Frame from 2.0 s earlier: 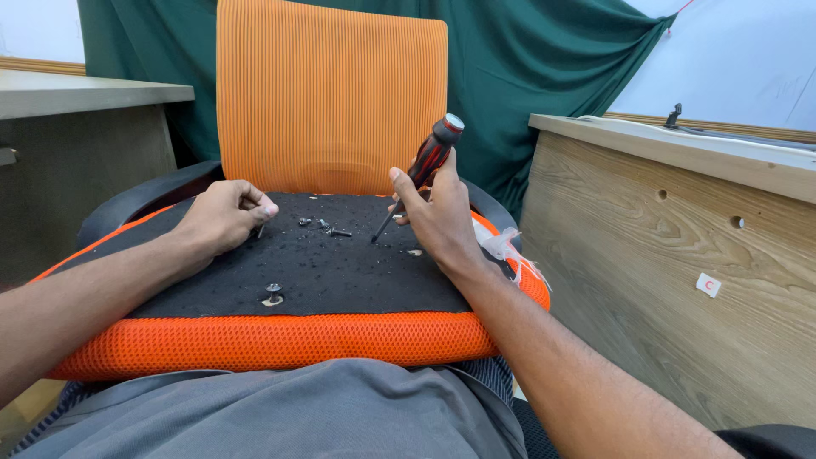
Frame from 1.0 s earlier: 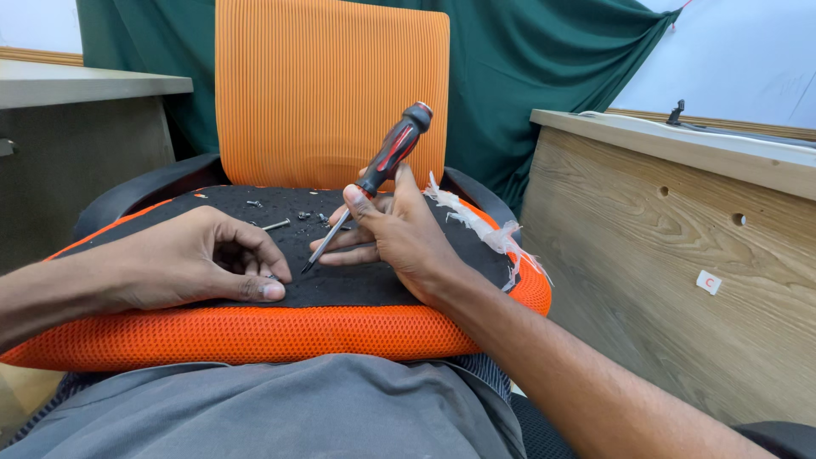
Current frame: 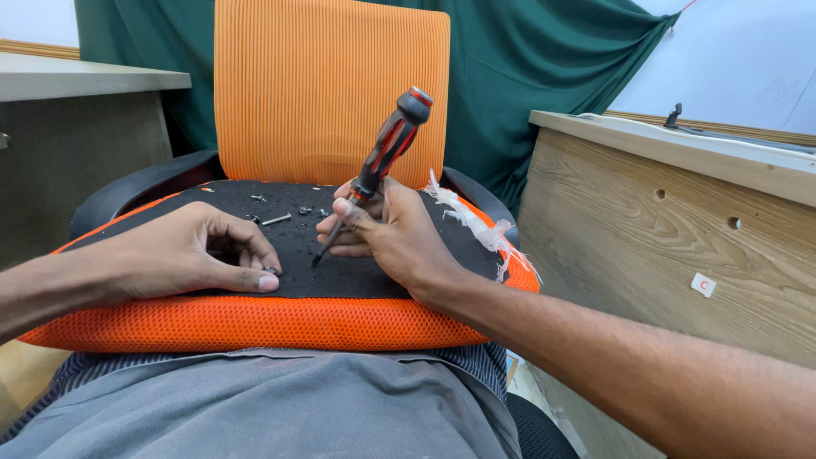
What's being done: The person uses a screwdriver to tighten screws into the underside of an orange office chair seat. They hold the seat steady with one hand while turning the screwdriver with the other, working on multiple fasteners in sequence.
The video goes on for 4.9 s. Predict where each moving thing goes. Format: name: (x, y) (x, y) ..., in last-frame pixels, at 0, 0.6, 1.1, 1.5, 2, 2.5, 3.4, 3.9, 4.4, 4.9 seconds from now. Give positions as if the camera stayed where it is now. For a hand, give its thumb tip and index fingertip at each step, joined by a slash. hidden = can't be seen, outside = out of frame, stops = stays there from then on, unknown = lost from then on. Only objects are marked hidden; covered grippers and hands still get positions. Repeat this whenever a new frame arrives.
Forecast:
red and black screwdriver: (370, 177) (352, 192) (326, 172) (315, 169) (281, 154) (278, 150) stops
left hand: (275, 289)/(267, 281) (257, 281)/(267, 278) (262, 280)/(264, 276) (263, 282)/(267, 275) (269, 280)/(265, 282) (272, 283)/(255, 286) (263, 278)/(267, 274) (267, 279)/(270, 274) stops
right hand: (337, 197)/(337, 198) (308, 219)/(332, 203) (274, 214)/(304, 190) (270, 215)/(299, 188) (248, 217)/(276, 219) (256, 205)/(264, 199) (258, 197)/(268, 194) (265, 194)/(277, 180) (266, 192)/(265, 191) (259, 199)/(268, 186)

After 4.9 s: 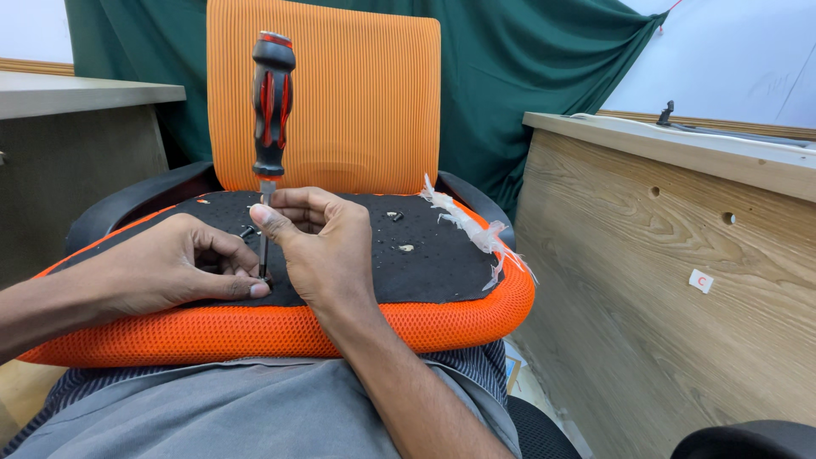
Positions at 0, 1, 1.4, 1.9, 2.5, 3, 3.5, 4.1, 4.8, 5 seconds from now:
right hand: (253, 209)/(263, 196) (248, 215)/(253, 202) (261, 210)/(258, 204) (259, 216)/(268, 207) (254, 223)/(272, 210) (249, 214)/(261, 209) (257, 209)/(256, 203) (261, 219)/(274, 206) stops

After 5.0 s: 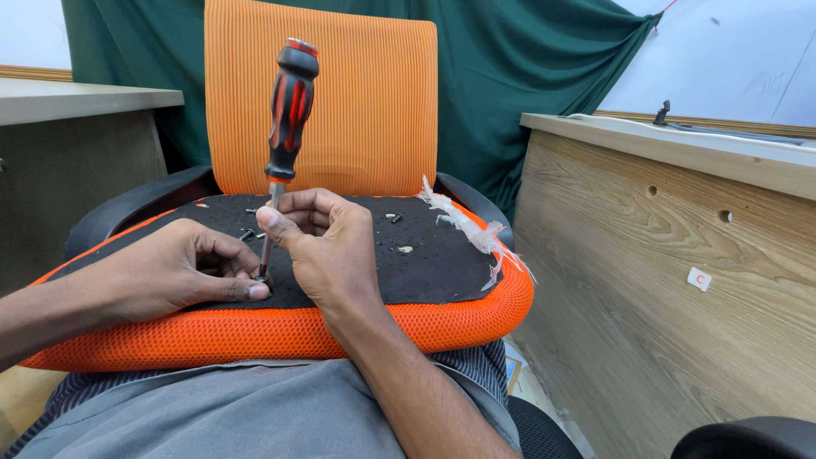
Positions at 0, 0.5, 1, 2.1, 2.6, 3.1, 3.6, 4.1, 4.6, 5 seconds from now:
left hand: (270, 294)/(265, 291) (269, 295)/(256, 297) (268, 296)/(253, 298) (271, 294)/(249, 301) (271, 291)/(243, 300) (273, 294)/(245, 302) (266, 290)/(258, 294) (266, 292)/(250, 301) (270, 291)/(241, 303) (269, 290)/(243, 302)

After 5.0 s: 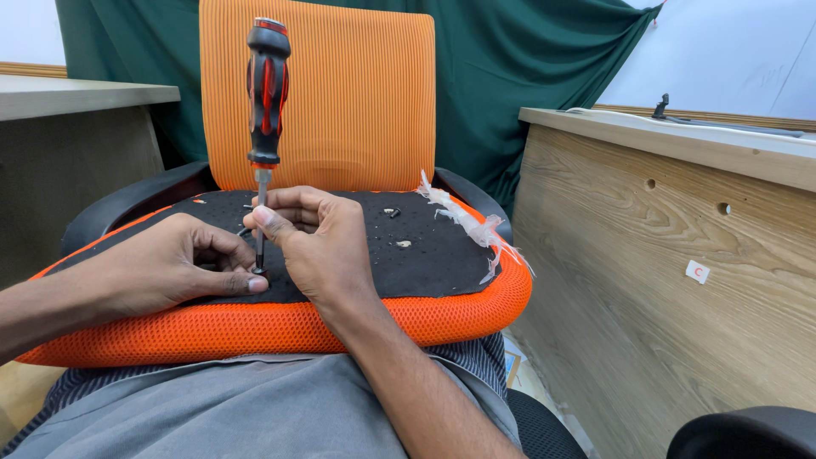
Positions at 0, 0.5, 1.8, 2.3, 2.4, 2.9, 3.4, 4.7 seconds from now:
red and black screwdriver: (264, 145) (275, 148) (283, 149) (286, 150) (286, 150) (286, 149) (298, 154) (281, 148)
left hand: (266, 285)/(240, 297) (265, 286)/(254, 293) (264, 286)/(259, 288) (269, 284)/(251, 293) (270, 285)/(254, 293) (265, 284)/(260, 288) (266, 287)/(257, 291) (267, 288)/(252, 292)
right hand: (253, 210)/(253, 201) (257, 213)/(256, 202) (257, 202)/(260, 201) (262, 205)/(265, 196) (262, 203)/(264, 194) (270, 202)/(260, 196) (264, 206)/(264, 193) (248, 207)/(256, 190)

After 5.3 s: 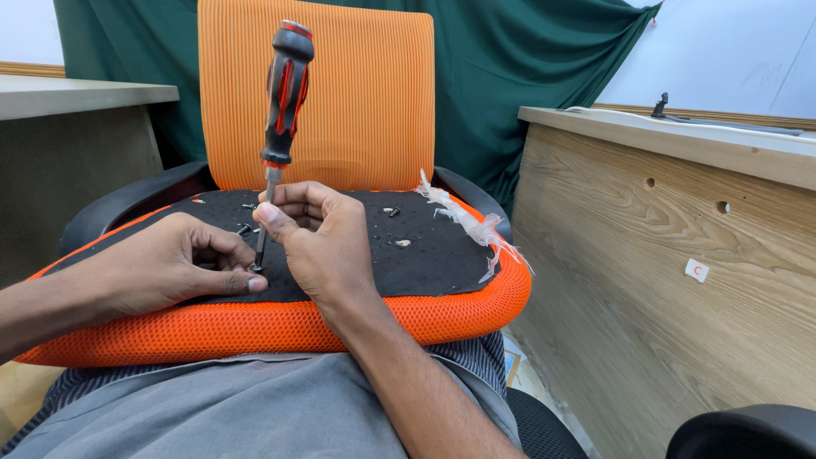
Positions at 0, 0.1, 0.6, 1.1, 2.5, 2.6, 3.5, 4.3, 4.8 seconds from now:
left hand: (262, 287)/(253, 290) (262, 285)/(248, 291) (264, 284)/(257, 286) (265, 284)/(247, 292) (267, 285)/(250, 293) (267, 286)/(246, 295) (268, 286)/(235, 302) (263, 287)/(252, 293) (267, 285)/(245, 295)

